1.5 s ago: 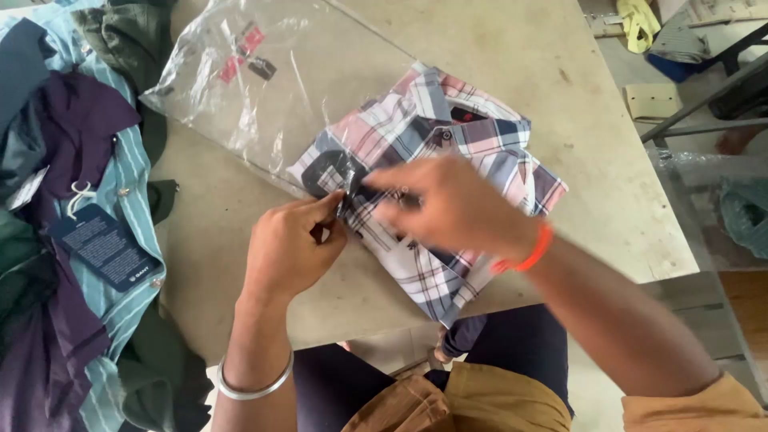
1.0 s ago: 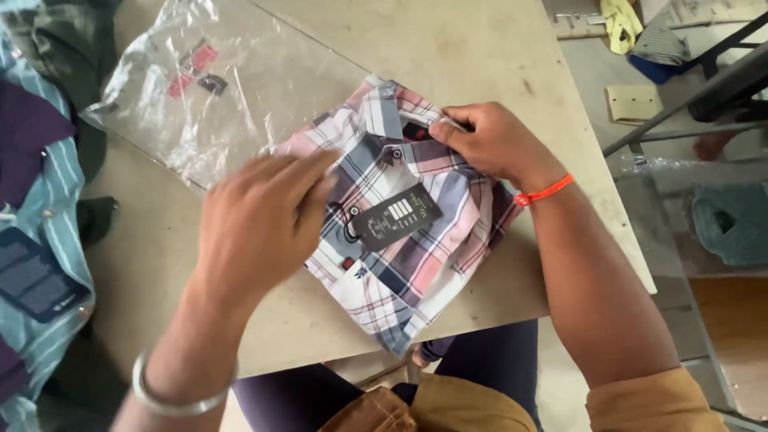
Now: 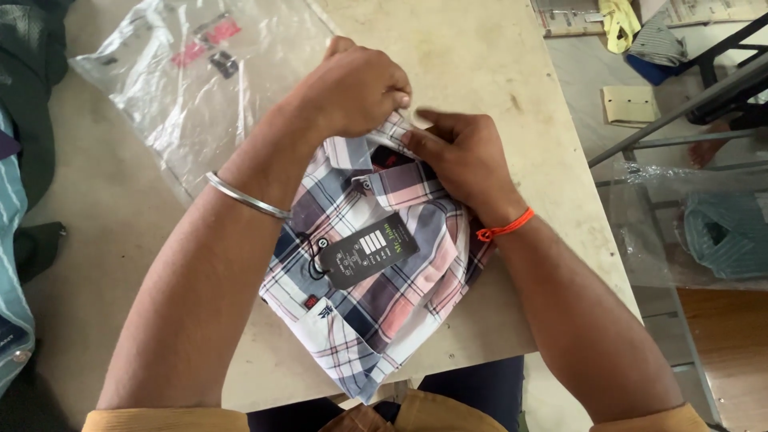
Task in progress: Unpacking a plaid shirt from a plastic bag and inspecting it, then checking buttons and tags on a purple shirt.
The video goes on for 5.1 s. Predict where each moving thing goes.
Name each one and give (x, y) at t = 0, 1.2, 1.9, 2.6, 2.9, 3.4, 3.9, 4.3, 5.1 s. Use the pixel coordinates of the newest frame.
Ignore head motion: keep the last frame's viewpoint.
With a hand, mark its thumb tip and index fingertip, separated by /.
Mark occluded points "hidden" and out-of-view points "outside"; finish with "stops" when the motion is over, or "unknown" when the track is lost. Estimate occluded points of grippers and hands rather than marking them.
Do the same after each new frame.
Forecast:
folded plaid shirt: (374, 246) (412, 239) (397, 301) (416, 353) (412, 353) (405, 367) (404, 373) (405, 373) (398, 357)
clear plastic bag: (222, 96) (337, 93) (240, 178) (225, 243) (231, 241) (236, 256) (245, 253) (248, 251) (233, 261)
left hand: (405, 96)/(404, 100) (288, 235)/(283, 180) (294, 348)/(310, 293) (310, 421)/(307, 357) (297, 410)/(304, 386) (298, 422)/(303, 414) (328, 404)/(296, 405) (323, 399)/(314, 402) (321, 402)/(290, 383)
right hand: (408, 138)/(418, 117) (474, 149)/(486, 152) (480, 246)/(499, 187) outside/(371, 412) outside/(352, 424) outside outside/(353, 431) outside/(346, 427) outside/(344, 400)

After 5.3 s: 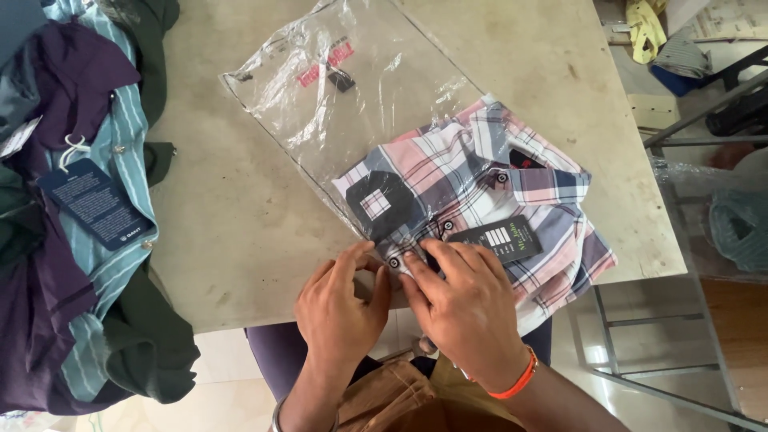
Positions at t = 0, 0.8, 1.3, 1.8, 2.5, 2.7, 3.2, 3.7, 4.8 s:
folded plaid shirt: (472, 216) (463, 216) (455, 214) (462, 224) (463, 230) (459, 225) (452, 231) (449, 233) (445, 200)
clear plastic bag: (356, 115) (341, 120) (326, 123) (297, 177) (313, 183) (313, 183) (306, 199) (297, 175) (369, 72)
left hand: (383, 268)/(369, 244) (381, 283)/(367, 248) (379, 287)/(360, 240) (417, 340)/(389, 288) (412, 305)/(438, 282) (453, 114)/(456, 107) (424, 112)/(423, 125) (451, 112)/(447, 117) (393, 178)/(383, 112)
right hand: (406, 278)/(411, 255) (406, 292)/(412, 249) (392, 280)/(408, 226) (454, 330)/(446, 288) (536, 174)/(565, 105) (496, 147)/(495, 109) (496, 150)/(478, 130) (492, 149)/(479, 132) (503, 120)/(506, 122)

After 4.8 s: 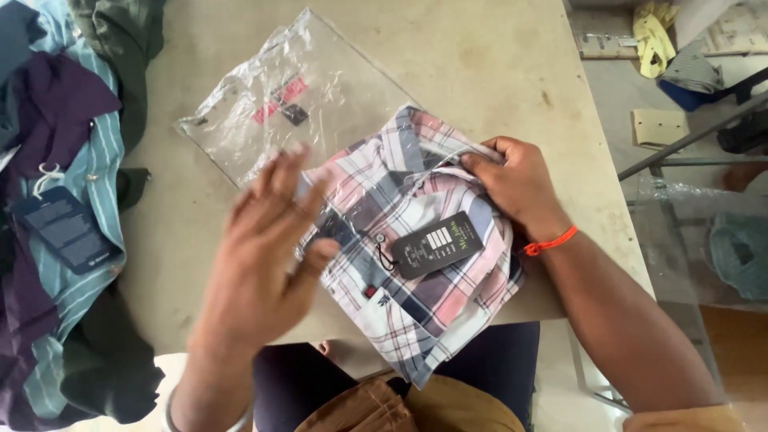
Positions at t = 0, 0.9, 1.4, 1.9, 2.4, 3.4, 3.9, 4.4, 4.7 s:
folded plaid shirt: (410, 240) (387, 272) (396, 284) (400, 298) (402, 298) (396, 293) (405, 296) (403, 302) (428, 305)
clear plastic bag: (306, 134) (306, 134) (271, 197) (280, 204) (281, 202) (275, 214) (283, 220) (269, 235) (277, 268)
left hand: (334, 236)/(323, 171) (290, 353)/(281, 343) (389, 405)/(394, 378) (396, 396)/(415, 389) (358, 376)/(379, 377) (371, 380)/(382, 383) (375, 390)/(383, 404) (390, 414)/(387, 421) outside
right hand: (467, 160)/(472, 160) (495, 178)/(502, 148) (401, 417)/(392, 374) (428, 422)/(394, 389) outside/(394, 402) (371, 431)/(351, 393) outside/(362, 403) (334, 426)/(330, 355) (403, 431)/(378, 375)

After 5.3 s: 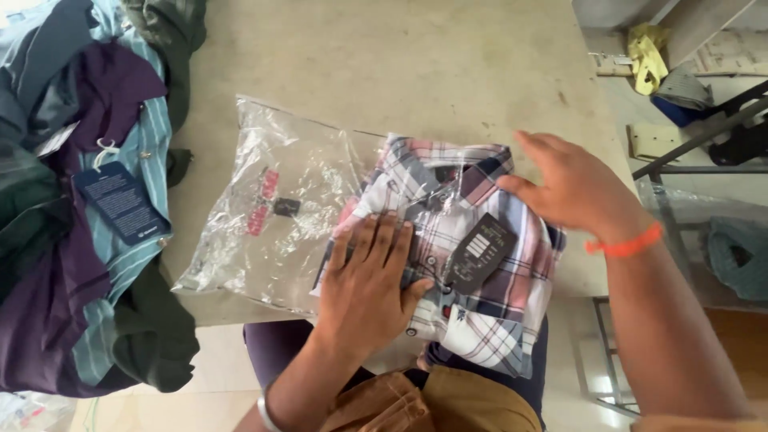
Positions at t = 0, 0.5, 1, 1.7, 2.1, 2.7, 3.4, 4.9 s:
folded plaid shirt: (440, 254) (423, 260) (419, 257) (411, 248) (419, 241) (414, 238) (420, 236) (421, 284)
clear plastic bag: (314, 218) (301, 216) (299, 219) (303, 176) (320, 168) (348, 160) (357, 187) (422, 213)
left hand: (430, 277)/(402, 222) (440, 125)/(443, 122) (431, 133)/(432, 134) (451, 123)/(448, 128) (456, 123)/(456, 128) (419, 275)/(398, 262) (387, 323)/(388, 316) (306, 295)/(301, 269)
right hand: (504, 176)/(517, 131) (484, 171)/(477, 153) (471, 165)/(471, 153) (469, 156)/(462, 147) (466, 145)/(467, 138) (463, 175)/(462, 145) (472, 158)/(470, 165) (536, 269)/(539, 229)

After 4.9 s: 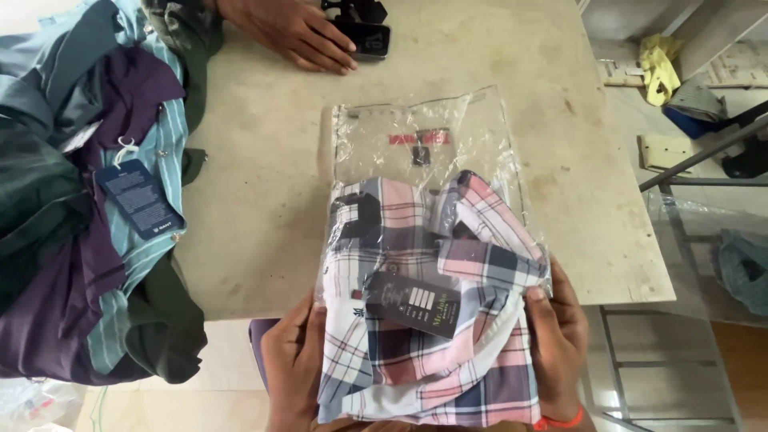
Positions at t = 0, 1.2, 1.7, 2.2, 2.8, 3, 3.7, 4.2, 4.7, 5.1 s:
folded plaid shirt: (430, 302) (317, 142) (407, 199) (443, 158) (449, 160) (447, 157) (453, 155) (454, 155) (456, 157) (462, 159)
clear plastic bag: (428, 234) (317, 130) (426, 202) (452, 156) (470, 163) (469, 161) (469, 159) (474, 158) (473, 161) (478, 163)
left hand: (320, 309)/(316, 285) (116, 175)/(124, 139) (432, 346)/(436, 316) (423, 222)/(384, 170) (423, 180)/(407, 136) (424, 180)/(408, 134) (433, 198)/(403, 123) (440, 215)/(420, 142) (419, 179)/(389, 130) (410, 223)/(396, 137)

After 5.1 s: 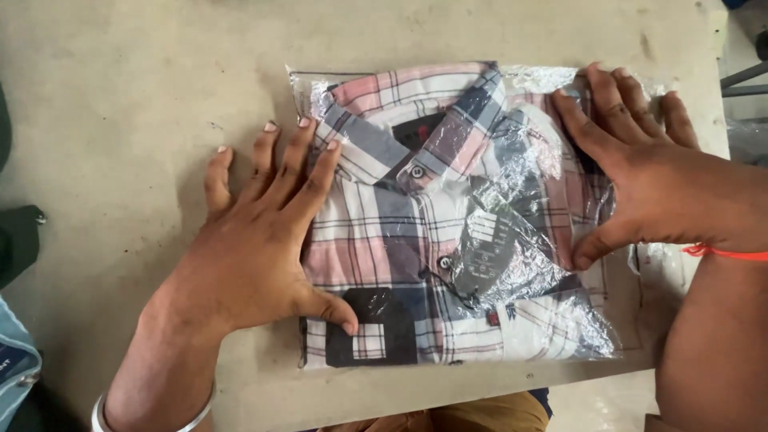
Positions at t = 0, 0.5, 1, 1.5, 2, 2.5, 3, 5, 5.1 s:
folded plaid shirt: (450, 222) (450, 222) (454, 221) (458, 224) (454, 218) (458, 274) (484, 376) (590, 330) (562, 352)
clear plastic bag: (478, 222) (478, 221) (477, 218) (484, 223) (478, 215) (489, 271) (516, 374) (584, 326) (557, 351)
left hand: (360, 326)/(325, 145) (363, 339)/(341, 153) (374, 353)/(368, 166) (377, 347)/(345, 155) (380, 334)/(353, 143) (353, 267)/(307, 110) (373, 341)/(378, 185) (385, 315)/(383, 269) (385, 315)/(383, 271)
right hand: (568, 265)/(556, 96) (563, 262)/(551, 97) (570, 260)/(557, 93) (567, 264)/(554, 98) (562, 259)/(550, 95) (614, 335)/(676, 327) outside/(420, 403) (593, 352)/(595, 350) (586, 348)/(593, 352)

